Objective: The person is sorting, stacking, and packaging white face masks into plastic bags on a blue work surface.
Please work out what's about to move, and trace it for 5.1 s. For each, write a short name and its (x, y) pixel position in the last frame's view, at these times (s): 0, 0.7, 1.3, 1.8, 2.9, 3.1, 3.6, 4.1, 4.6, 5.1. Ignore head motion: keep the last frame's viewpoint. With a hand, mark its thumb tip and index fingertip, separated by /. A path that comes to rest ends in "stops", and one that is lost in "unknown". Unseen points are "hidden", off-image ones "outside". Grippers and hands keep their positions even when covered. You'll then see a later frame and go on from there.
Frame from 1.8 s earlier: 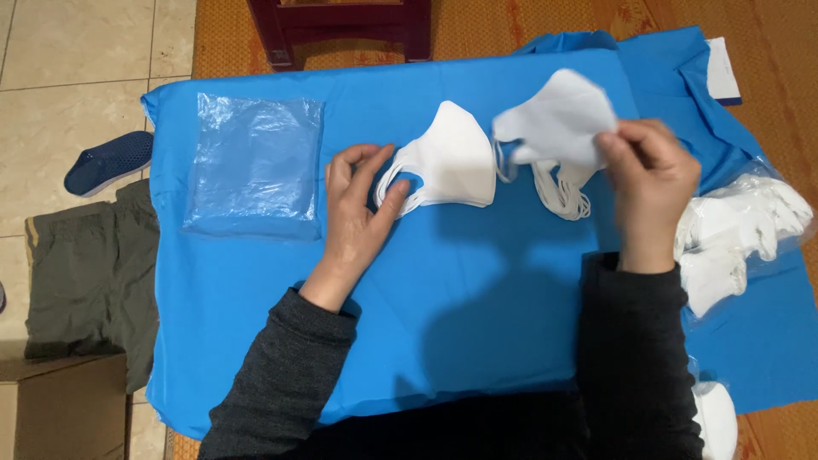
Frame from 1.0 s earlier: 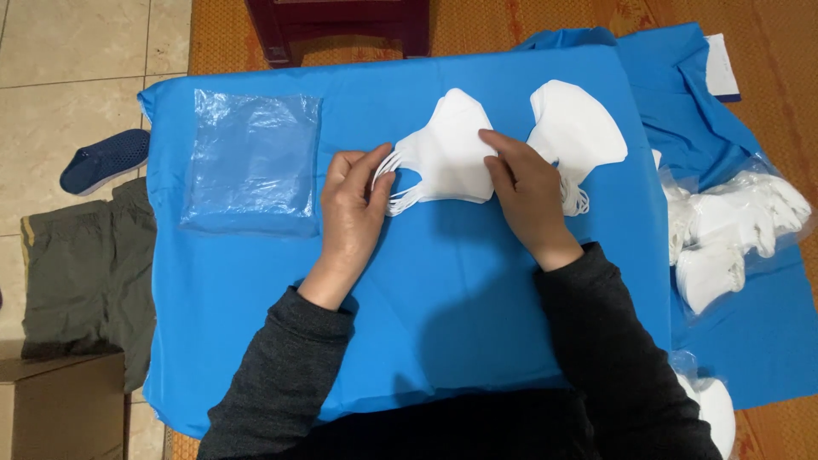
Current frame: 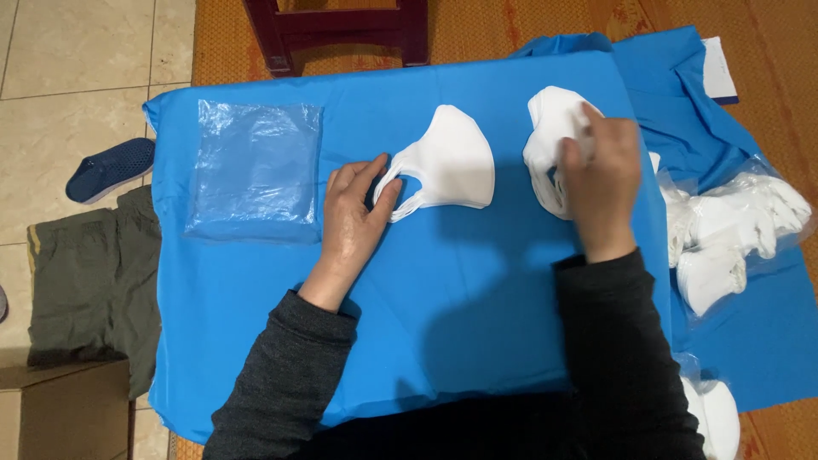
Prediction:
white face mask: (562, 128) (572, 130) (570, 132) (569, 134) (566, 134) (567, 133) (566, 133) (561, 129) (469, 164) (450, 153)
left hand: (399, 182)/(385, 155) (397, 182)/(386, 158) (397, 182)/(387, 159) (397, 183)/(388, 159) (396, 184)/(386, 160) (397, 183)/(387, 159) (397, 184)/(387, 160) (397, 187)/(388, 158) (430, 213)/(422, 163) (387, 183)/(384, 152)
right hand: (571, 136)/(583, 107) (586, 152)/(622, 128) (603, 148)/(614, 121) (605, 146)/(614, 127) (602, 147)/(613, 125) (603, 147)/(614, 125) (577, 152)/(607, 132) (586, 144)/(597, 139) (501, 176)/(506, 173) (493, 163)/(482, 143)

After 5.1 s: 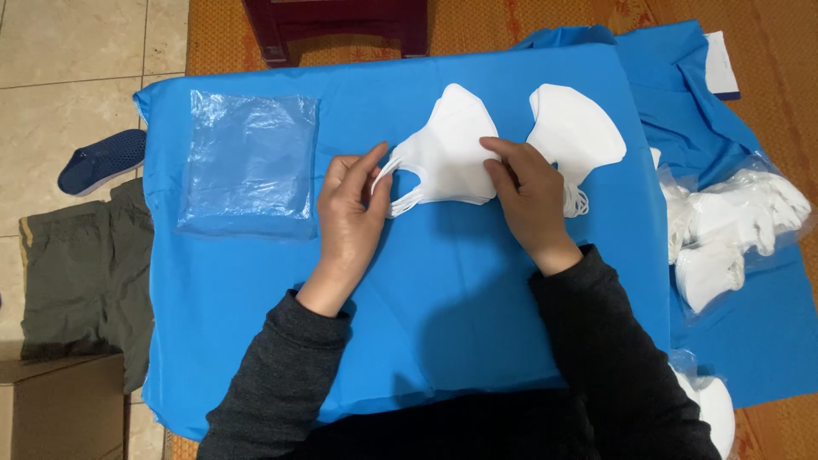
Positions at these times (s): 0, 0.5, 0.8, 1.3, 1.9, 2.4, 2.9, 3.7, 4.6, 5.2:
white face mask: (576, 129) (576, 129) (576, 129) (570, 128) (568, 127) (567, 129) (567, 128) (538, 131) (451, 153) (449, 154)
left hand: (385, 177)/(382, 145) (382, 180)/(388, 154) (394, 177)/(384, 149) (394, 176)/(382, 151) (393, 175)/(384, 152) (393, 175)/(385, 153) (393, 177)/(384, 153) (430, 202)/(401, 140) (383, 179)/(383, 148) (389, 182)/(386, 154)
right hand: (493, 158)/(482, 137) (485, 164)/(474, 153) (497, 159)/(493, 143) (587, 145)/(620, 116) (588, 141)/(617, 121) (584, 144)/(612, 121) (586, 144)/(618, 116) (561, 144)/(578, 116) (490, 175)/(477, 161) (494, 169)/(482, 160)

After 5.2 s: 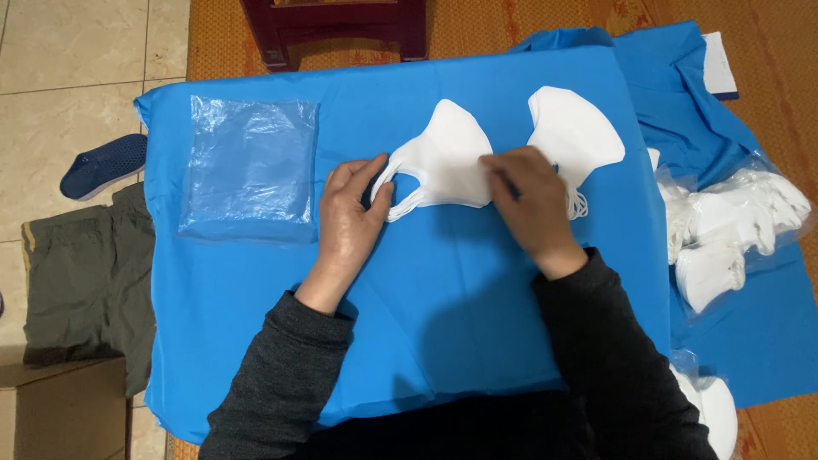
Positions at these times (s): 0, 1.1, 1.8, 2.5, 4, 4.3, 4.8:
white face mask: (576, 132) (569, 133) (565, 130) (475, 153) (452, 155) stops
left hand: (387, 183)/(385, 155) (390, 180)/(378, 153) (392, 183)/(382, 155) (422, 205)/(407, 154) (394, 182)/(388, 156) stops
right hand: (492, 169)/(480, 160) (584, 148)/(611, 131) (597, 145)/(608, 140) (531, 174)/(522, 153) (591, 148)/(614, 122) (584, 146)/(611, 130) (586, 147)/(604, 137)

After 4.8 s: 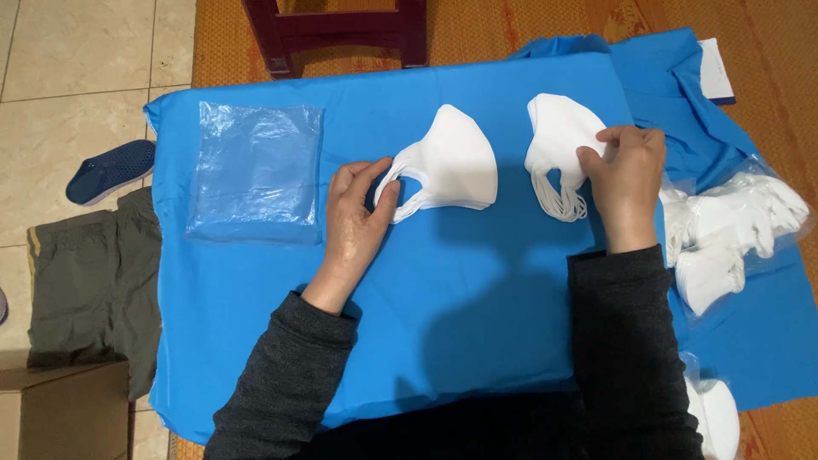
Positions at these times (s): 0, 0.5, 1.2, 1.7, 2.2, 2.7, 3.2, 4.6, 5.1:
white face mask: (565, 135) (564, 136) (532, 147) (476, 155) (453, 153) (449, 156) (446, 158) (453, 158) (453, 158)
left hand: (393, 183)/(389, 160) (394, 184)/(389, 161) (425, 205)/(406, 152) (412, 207)/(401, 152) (384, 185)/(369, 141) (412, 188)/(387, 151) (380, 186)/(390, 157) (395, 185)/(386, 157) (395, 186)/(386, 157)
right hand: (584, 150)/(603, 141) (583, 152)/(603, 141) (558, 160)/(587, 119) (513, 171)/(515, 158) (496, 167)/(488, 146) (486, 172)/(475, 157) (487, 171)/(474, 157) (585, 157)/(615, 122) (589, 158)/(617, 121)

